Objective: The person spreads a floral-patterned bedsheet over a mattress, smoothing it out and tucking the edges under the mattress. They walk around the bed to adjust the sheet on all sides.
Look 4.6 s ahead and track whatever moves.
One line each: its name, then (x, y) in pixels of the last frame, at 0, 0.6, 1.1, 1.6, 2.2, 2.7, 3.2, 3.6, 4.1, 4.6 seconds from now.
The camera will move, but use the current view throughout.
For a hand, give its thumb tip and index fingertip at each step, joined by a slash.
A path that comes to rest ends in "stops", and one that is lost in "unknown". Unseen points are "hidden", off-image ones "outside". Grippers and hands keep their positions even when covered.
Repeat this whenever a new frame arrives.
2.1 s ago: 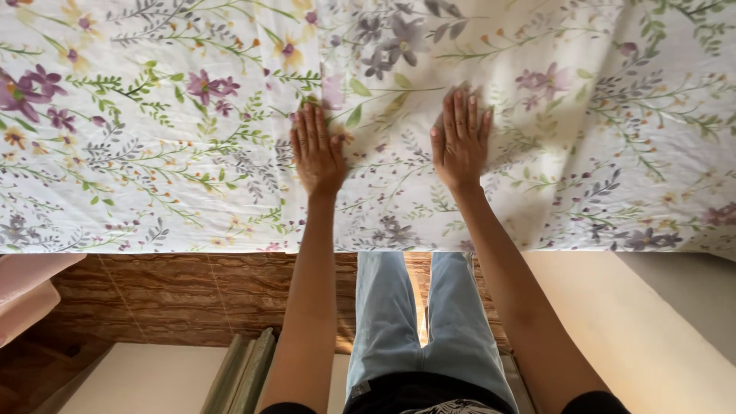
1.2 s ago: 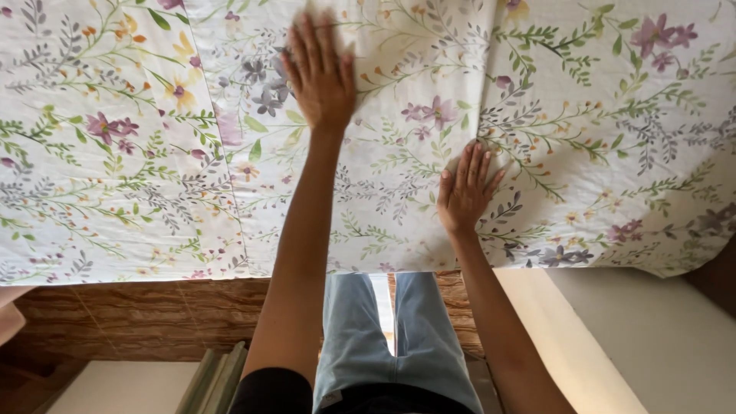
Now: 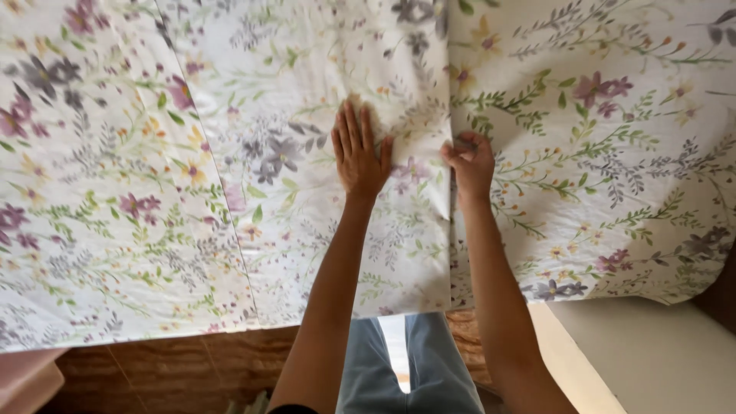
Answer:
white floral bedsheet: (345, 161) (341, 143) (339, 147) (350, 140) (384, 139) (366, 173) (338, 220) (328, 243) (339, 252) (359, 248)
left hand: (392, 138)/(364, 107) (376, 136)/(349, 111) (391, 137)/(360, 109) (377, 138)/(371, 110) (447, 36)/outside (491, 183)/(493, 146) (409, 258)/(414, 236) (371, 282)/(370, 261) (385, 308)/(383, 292) (418, 310)/(406, 289)
right hand: (444, 144)/(464, 135) (438, 164)/(456, 138) (450, 148)/(460, 141) (414, 146)/(423, 121) (415, 172)/(429, 143) (500, 184)/(526, 166) (382, 204)/(373, 178) (401, 297)/(385, 277) (445, 282)/(457, 275) (445, 309)/(459, 297)

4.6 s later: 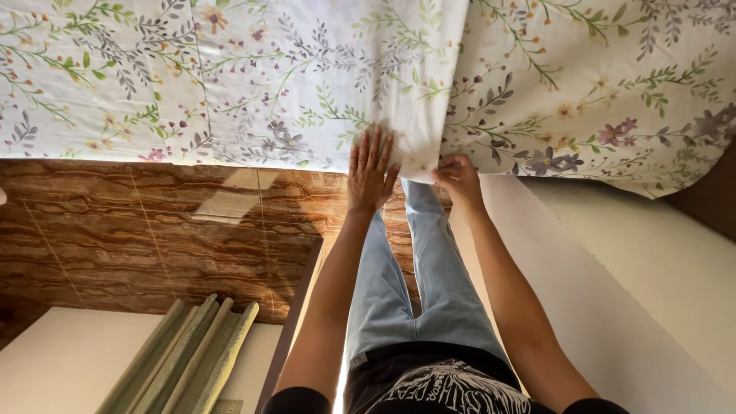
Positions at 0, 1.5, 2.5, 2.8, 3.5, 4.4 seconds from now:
white floral bedsheet: (345, 83) (331, 87) (254, 81) (239, 89) (244, 99) (344, 106)
left hand: (400, 164)/(391, 135) (409, 121)/(403, 90) (184, 164)/(163, 159) (194, 164)/(197, 159) (241, 189)/(237, 185) (399, 200)/(399, 199)
right hand: (427, 173)/(444, 165) (416, 130)/(431, 104) (237, 124)/(221, 110) (158, 116)/(172, 115) (206, 111)/(218, 109) (414, 123)/(423, 119)

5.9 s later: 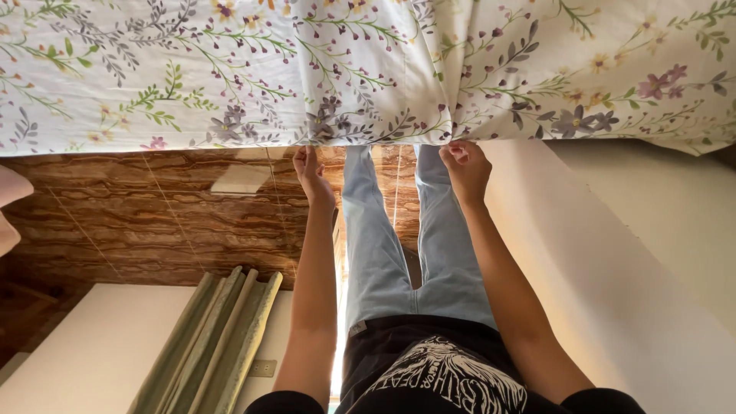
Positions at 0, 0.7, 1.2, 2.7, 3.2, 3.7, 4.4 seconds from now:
white floral bedsheet: (357, 71) (354, 75) (351, 77) (346, 69) (357, 58) (363, 46) (388, 46)
left hand: (309, 147)/(309, 151) (315, 149)/(311, 155) (318, 147)/(316, 151) (317, 150)/(306, 148) (370, 84)/(358, 52) (394, 65)/(386, 53) outside
right hand: (441, 149)/(450, 145) (441, 152)/(449, 149) (444, 147)/(450, 146) (465, 145)/(473, 147) (381, 86)/(384, 51) (426, 99)/(443, 68) (456, 128)/(454, 134)

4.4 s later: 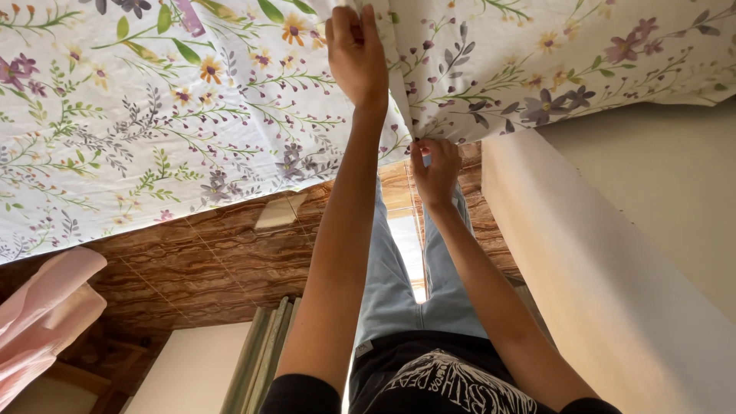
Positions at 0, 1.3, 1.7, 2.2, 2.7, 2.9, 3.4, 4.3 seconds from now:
white floral bedsheet: (316, 92) (299, 99) (266, 121) (236, 136) (236, 137) (247, 133) (270, 119) (40, 81)
left hand: (367, 10)/(362, 34) (299, 95)/(294, 82) (263, 130)/(265, 132) (290, 180)/(282, 184) (265, 173)/(253, 171) (276, 133)/(265, 121) (344, 150)/(319, 115) (305, 263)/(265, 242)
right hand: (413, 145)/(416, 150) (338, 104)/(324, 96) (308, 166)/(287, 148) (257, 123)/(232, 95) (308, 214)/(282, 190) (312, 176)/(306, 173) (353, 144)/(334, 109) (315, 234)/(303, 219)

